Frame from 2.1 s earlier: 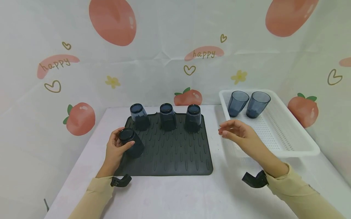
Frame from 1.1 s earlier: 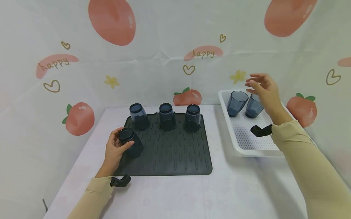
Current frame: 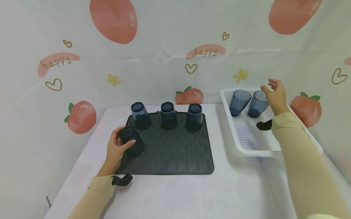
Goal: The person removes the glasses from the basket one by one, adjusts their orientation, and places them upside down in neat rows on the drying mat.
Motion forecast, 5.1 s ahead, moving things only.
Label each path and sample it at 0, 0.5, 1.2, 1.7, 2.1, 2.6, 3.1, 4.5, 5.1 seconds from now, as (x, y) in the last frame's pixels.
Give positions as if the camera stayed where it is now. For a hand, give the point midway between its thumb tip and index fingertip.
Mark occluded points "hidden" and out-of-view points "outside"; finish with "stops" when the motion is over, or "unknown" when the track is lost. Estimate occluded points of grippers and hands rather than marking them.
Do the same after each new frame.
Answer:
blue translucent drinking glass: (258, 104) (258, 104) (258, 104) (258, 104) (258, 104) (259, 104) (257, 106) (256, 112) (256, 113)
right hand: (266, 80) (265, 87) (264, 90) unknown

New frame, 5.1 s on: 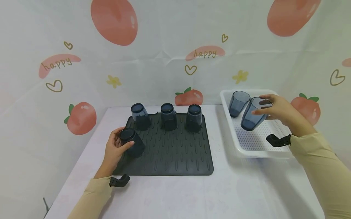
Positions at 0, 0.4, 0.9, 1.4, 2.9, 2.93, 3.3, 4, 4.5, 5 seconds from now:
blue translucent drinking glass: (254, 114) (254, 113) (255, 111) (252, 110) (217, 126) (216, 126) (207, 133) (200, 139) stops
left hand: (126, 135) (122, 133) (123, 130) (132, 128) (175, 140) (176, 139) (182, 140) (188, 143) stops
right hand: (256, 104) (256, 104) (259, 102) (256, 101) (224, 122) (223, 122) (215, 129) (208, 136) stops

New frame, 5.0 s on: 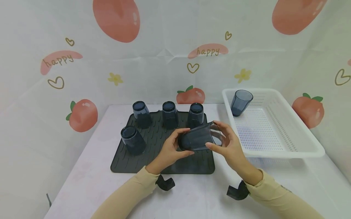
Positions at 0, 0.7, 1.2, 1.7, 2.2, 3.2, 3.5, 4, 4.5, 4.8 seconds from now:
blue translucent drinking glass: (199, 137) (197, 139) (194, 141) (186, 145) (182, 144) (170, 139) (167, 139) (167, 141) stops
left hand: (190, 142) (185, 142) (180, 141) (179, 139) (178, 137) (168, 132) (165, 133) (165, 135) stops
right hand: (209, 134) (208, 136) (205, 142) (206, 144) (208, 147) (205, 167) (204, 167) unknown

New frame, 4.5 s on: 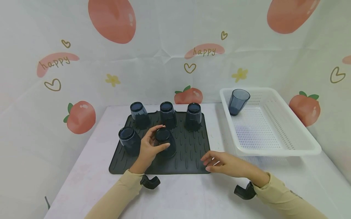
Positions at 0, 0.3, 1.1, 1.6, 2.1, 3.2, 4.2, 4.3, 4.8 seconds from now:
right hand: (203, 167) (202, 167) (201, 168) (201, 168) (204, 162) (230, 93) (242, 79) (242, 79) (241, 82)

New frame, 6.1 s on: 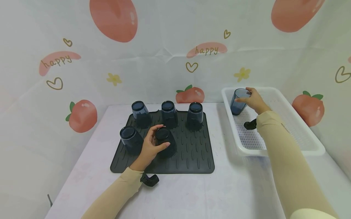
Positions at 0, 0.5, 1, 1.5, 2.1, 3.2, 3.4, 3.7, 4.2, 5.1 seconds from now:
blue translucent drinking glass: (240, 102) (239, 102) (240, 104) (244, 110) (246, 115) (254, 111) (254, 110) (254, 110) (253, 111) (242, 113)
left hand: (163, 136) (163, 136) (163, 136) (164, 136) (164, 136) (164, 136) (163, 135) (163, 135) (163, 134) (157, 127)
right hand: (241, 92) (241, 93) (242, 96) (242, 102) (245, 107) (255, 100) (257, 99) (256, 99) (254, 100) (246, 104)

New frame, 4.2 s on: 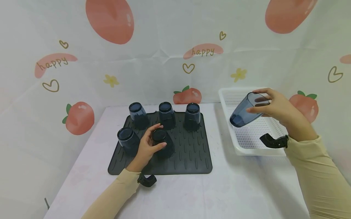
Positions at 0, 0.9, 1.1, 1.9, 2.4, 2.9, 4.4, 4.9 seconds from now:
blue translucent drinking glass: (248, 110) (239, 112) (236, 113) (225, 121) (218, 130) (215, 135) (204, 141) (202, 142)
left hand: (161, 135) (154, 128) (154, 126) (168, 126) (179, 133) (190, 141) (195, 146) (192, 146)
right hand: (250, 100) (242, 104) (240, 105) (234, 114) (225, 123) (223, 129) (213, 136) (212, 138)

